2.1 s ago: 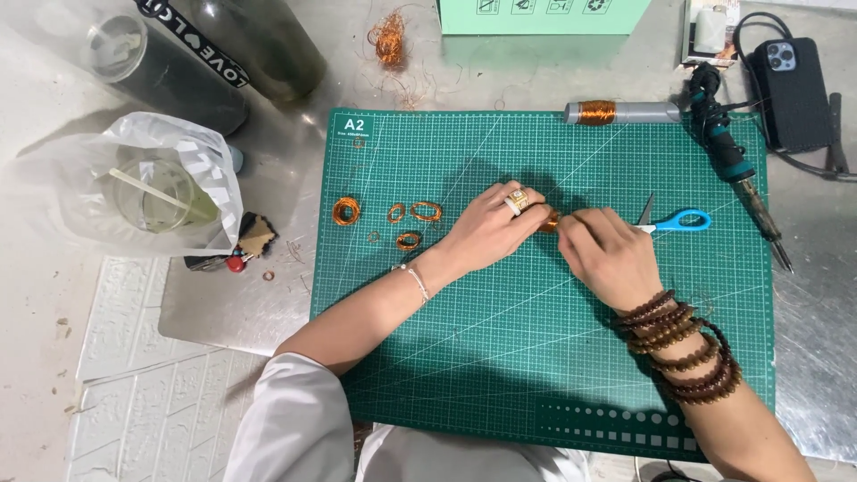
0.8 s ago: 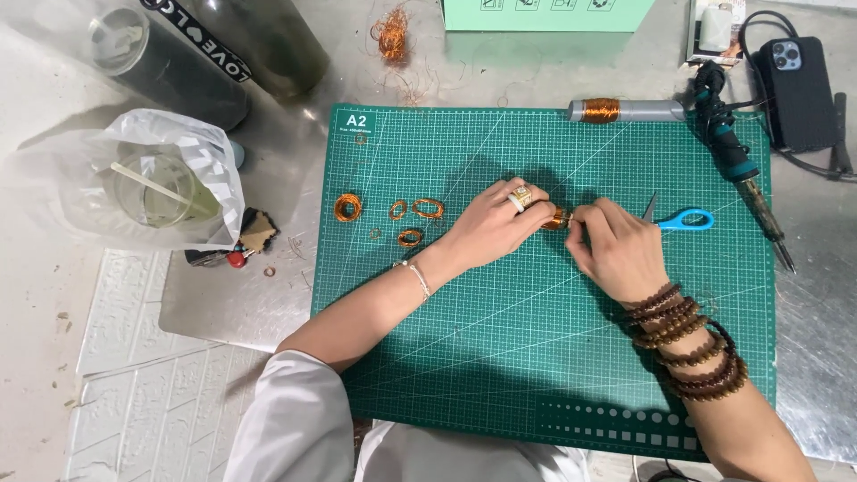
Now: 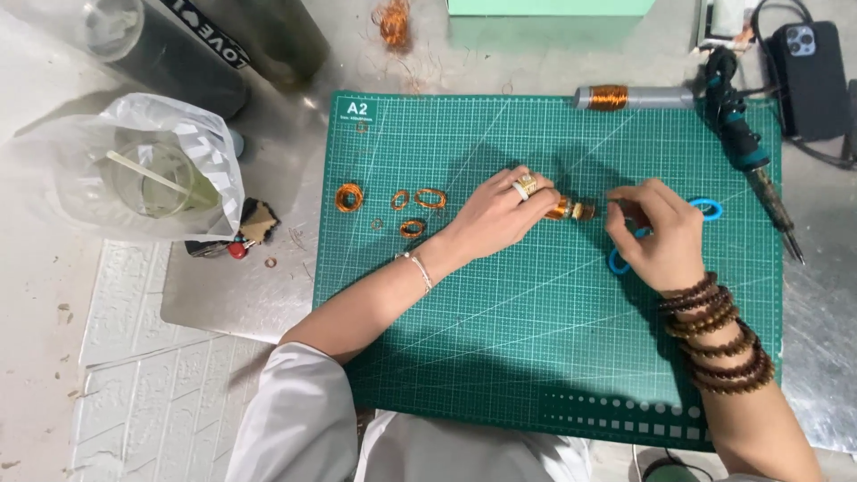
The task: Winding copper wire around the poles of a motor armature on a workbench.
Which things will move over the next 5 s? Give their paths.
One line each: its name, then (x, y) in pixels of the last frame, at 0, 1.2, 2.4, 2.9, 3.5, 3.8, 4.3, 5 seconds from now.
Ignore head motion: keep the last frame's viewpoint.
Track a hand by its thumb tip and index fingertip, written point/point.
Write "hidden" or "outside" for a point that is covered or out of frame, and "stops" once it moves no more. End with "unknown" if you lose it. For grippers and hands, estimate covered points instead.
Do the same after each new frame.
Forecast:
right hand: (613, 203)/(610, 201) (572, 212)/(573, 213) (579, 214)/(580, 219) (581, 213)/(579, 217) (577, 215)/(576, 219) (576, 212)/(570, 212) (572, 208)/(572, 207) (575, 203)/(575, 207)

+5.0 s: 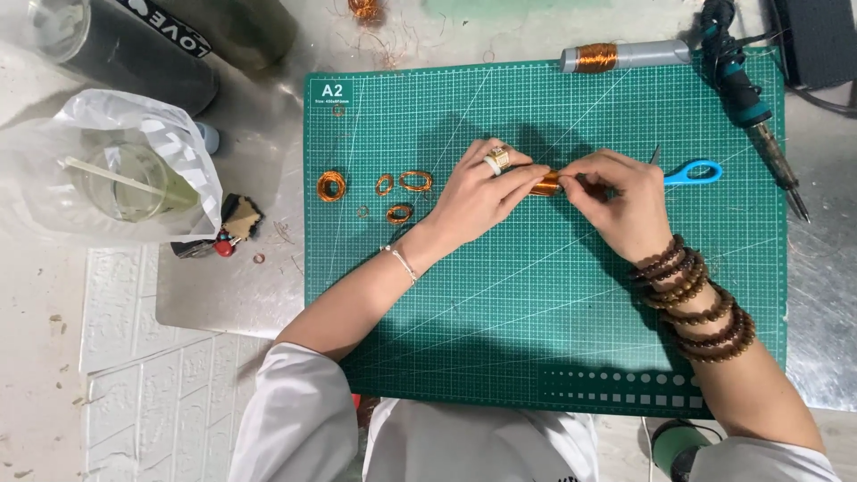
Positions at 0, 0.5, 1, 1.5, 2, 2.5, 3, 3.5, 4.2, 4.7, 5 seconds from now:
right hand: (565, 174)/(565, 178) (565, 172)/(564, 177) (560, 179)/(563, 181) (566, 188)/(567, 186) (566, 188)/(565, 186) (577, 192)/(559, 194) (583, 192)/(561, 192) (575, 192)/(554, 184) (568, 202)/(557, 190) stops

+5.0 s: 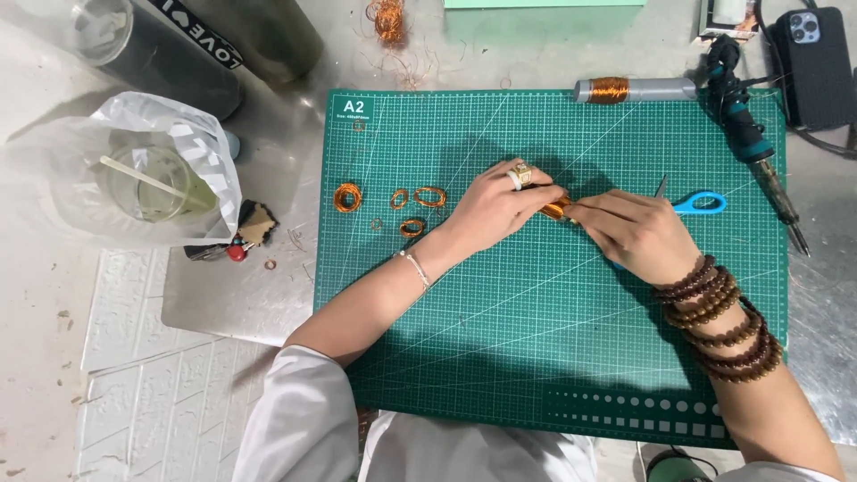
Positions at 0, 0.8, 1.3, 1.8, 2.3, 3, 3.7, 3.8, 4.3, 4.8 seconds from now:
left hand: (550, 196)/(560, 191) (551, 201)/(559, 196) (549, 198)/(556, 195) (551, 197)/(558, 195) (551, 204)/(558, 199) (555, 206)/(562, 202) (555, 208)/(562, 203) (555, 208)/(562, 204) (542, 207)/(546, 204) (550, 202)/(550, 201)
right hand: (579, 225)/(569, 214) (575, 213)/(570, 210) (582, 209)/(572, 208) (586, 217)/(571, 214) (588, 221)/(575, 210) (580, 213)/(579, 212) stops

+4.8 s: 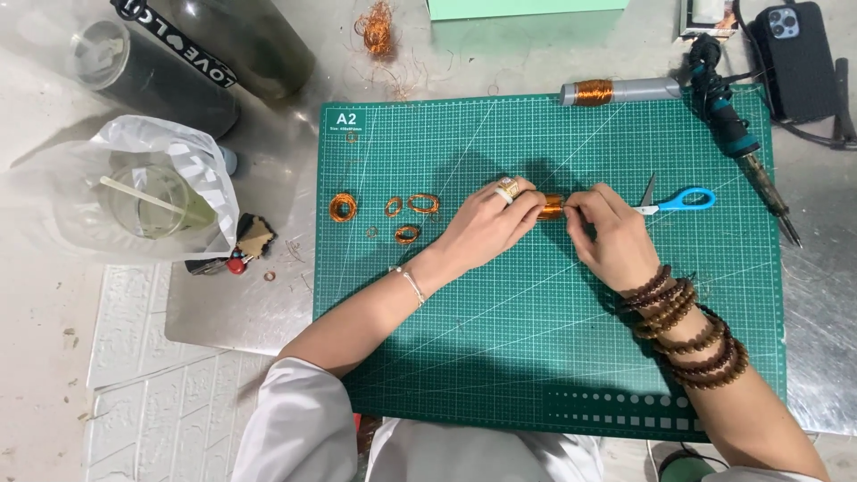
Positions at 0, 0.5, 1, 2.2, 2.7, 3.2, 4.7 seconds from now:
right hand: (570, 208)/(567, 208) (570, 207)/(569, 207) (571, 205)/(569, 206) (571, 205)/(571, 207) (580, 206)/(580, 208) (600, 203)/(601, 205) (650, 184)/(653, 189)

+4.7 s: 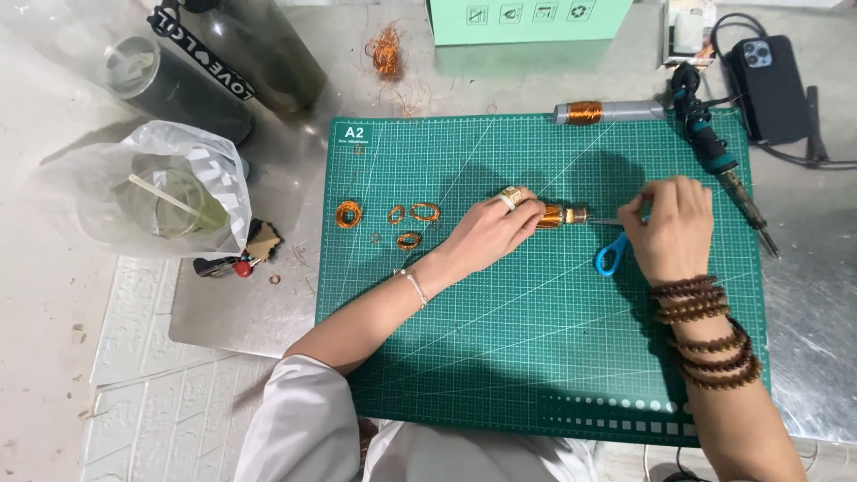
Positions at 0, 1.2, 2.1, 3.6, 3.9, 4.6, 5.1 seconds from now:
right hand: (638, 196)/(641, 201) (583, 206)/(575, 211) (574, 216)/(575, 213) (590, 214)/(585, 200) (581, 212)/(583, 200) (569, 215)/(574, 224) (572, 214)/(573, 220)

